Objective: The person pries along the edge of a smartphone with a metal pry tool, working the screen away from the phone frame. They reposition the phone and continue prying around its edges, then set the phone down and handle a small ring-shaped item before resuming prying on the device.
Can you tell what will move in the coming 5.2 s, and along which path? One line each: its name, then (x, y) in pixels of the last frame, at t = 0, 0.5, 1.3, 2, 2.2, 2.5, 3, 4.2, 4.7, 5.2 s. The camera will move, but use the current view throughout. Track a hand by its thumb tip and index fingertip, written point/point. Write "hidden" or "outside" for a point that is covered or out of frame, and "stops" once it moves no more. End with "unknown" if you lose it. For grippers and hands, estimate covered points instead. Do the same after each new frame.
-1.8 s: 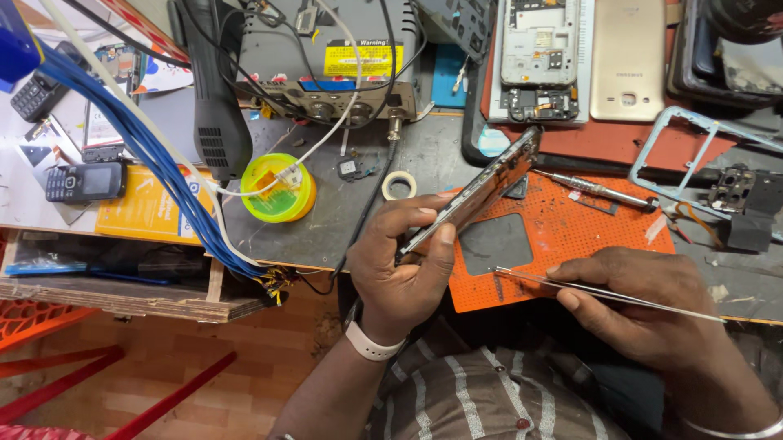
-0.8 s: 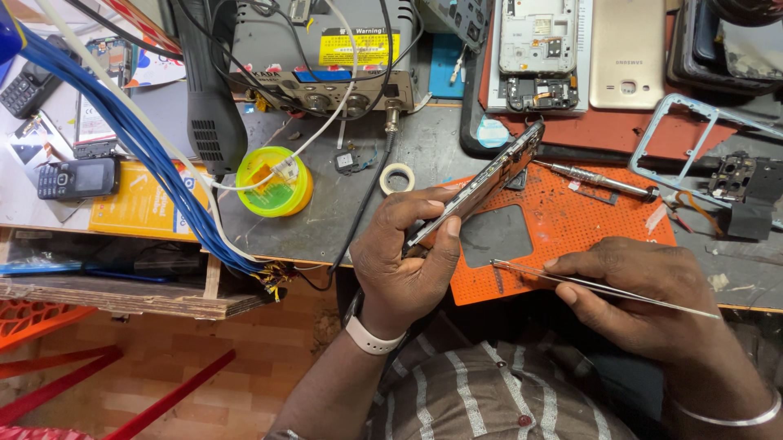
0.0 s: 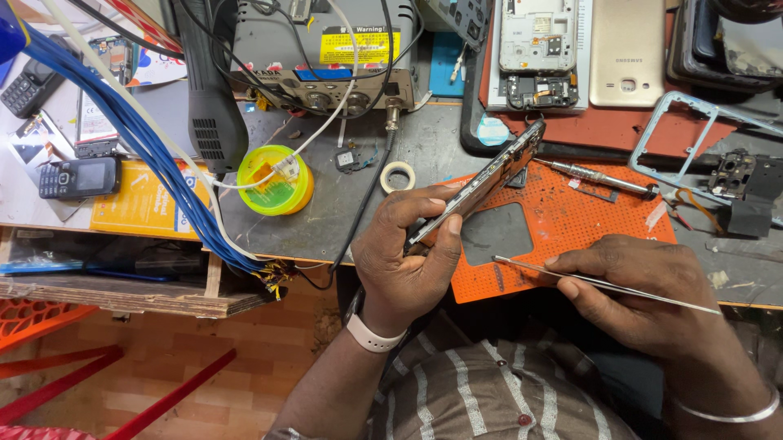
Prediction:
curved metal tweezers: (607, 286) (632, 288) (722, 269) (588, 272) (570, 265) (571, 267) (569, 266) (573, 265) stops
left hand: (455, 220)/(436, 203) (441, 214)/(421, 198) (441, 214)/(425, 197) (444, 213)/(426, 195) (444, 213)/(427, 195) (445, 213)/(428, 197) (446, 212)/(431, 195) (435, 209)/(424, 191) stops
right hand: (563, 286)/(557, 266) (577, 272)/(578, 249) (681, 256)/(674, 232) (565, 274)/(559, 254) (546, 269)/(540, 247) (546, 270)/(541, 249) (547, 268)/(538, 249) (551, 269)/(545, 244) (548, 267)/(542, 244) (554, 263)/(543, 244)

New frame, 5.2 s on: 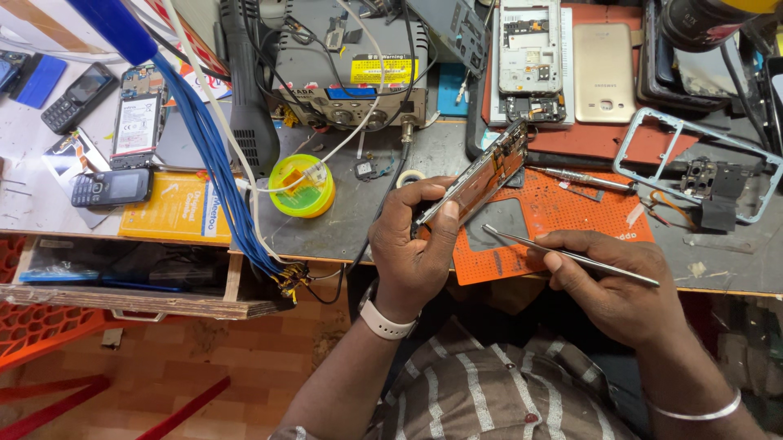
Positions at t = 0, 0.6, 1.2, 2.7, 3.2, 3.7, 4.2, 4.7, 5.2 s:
opened smartphone body: (476, 181) (477, 181) (476, 181) (477, 180) (478, 178) (497, 192) (528, 199) (532, 208) (536, 206)
curved metal tweezers: (571, 257) (570, 255) (579, 253) (568, 262) (584, 256) (656, 230) (674, 224) (654, 237) (640, 246)
left hand: (451, 207)/(441, 191) (450, 207)/(440, 191) (450, 207)/(439, 193) (451, 206)/(438, 191) (451, 206)/(438, 191) (465, 209)/(458, 198) (495, 221)/(491, 210) (502, 230)/(496, 220) (504, 232)/(496, 221)
right hand: (553, 257)/(542, 242) (553, 259)/(543, 240) (565, 257)/(553, 243) (546, 262)/(542, 244) (565, 257)/(556, 241) (659, 232)/(636, 218) (677, 228)/(652, 214) (649, 244)/(635, 230) (632, 257)/(628, 242)

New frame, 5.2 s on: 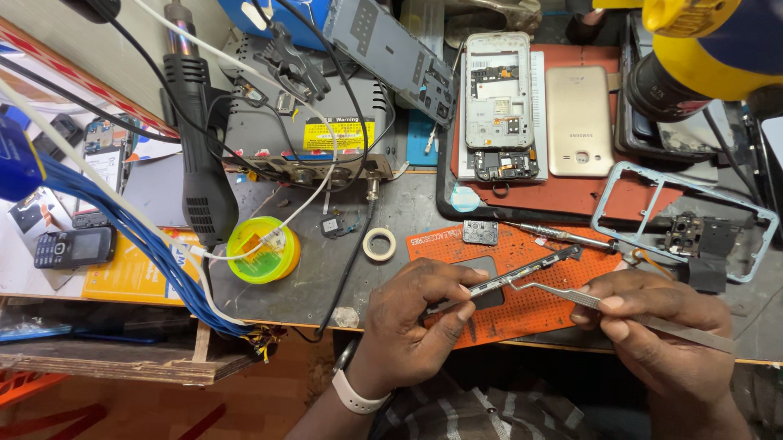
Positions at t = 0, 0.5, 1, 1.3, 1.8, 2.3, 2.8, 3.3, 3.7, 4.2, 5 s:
opened smartphone body: (504, 280) (505, 282) (507, 282) (506, 282) (505, 282) (507, 283) (517, 280) (521, 282) (514, 279) (514, 282) (514, 287)
left hand: (470, 306)/(461, 296) (471, 310)/(463, 303) (473, 310)/(463, 303) (473, 309)/(463, 301) (471, 309)/(464, 302) (473, 306)/(478, 288) (482, 310)/(507, 285) (484, 316)/(512, 291) (480, 305)/(507, 283) (486, 304)/(496, 275) (487, 308)/(495, 283)
right hand: (613, 324)/(608, 309) (609, 327)/(603, 314) (611, 324)/(602, 306) (617, 320)/(601, 299) (616, 322)/(603, 303) (610, 319)/(600, 300) (606, 317)/(595, 294) (608, 319)/(597, 295) (612, 319)/(604, 297) (608, 324)/(605, 300) (603, 326)/(601, 303)

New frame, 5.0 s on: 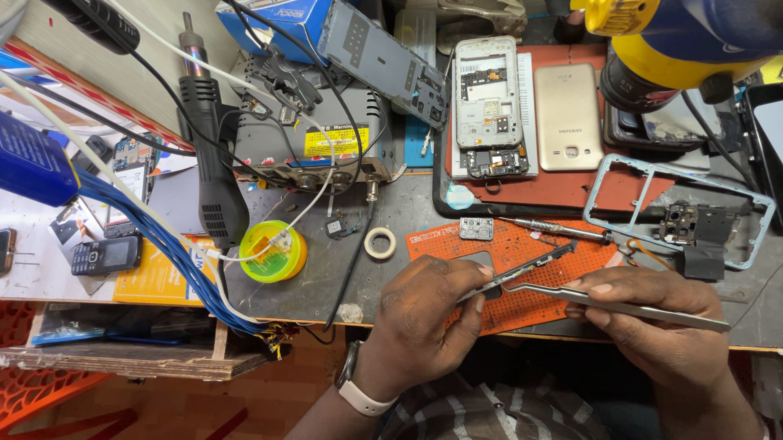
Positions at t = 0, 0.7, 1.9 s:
left hand: (479, 299)/(483, 274) (489, 299)/(492, 283) (494, 302)/(493, 295)

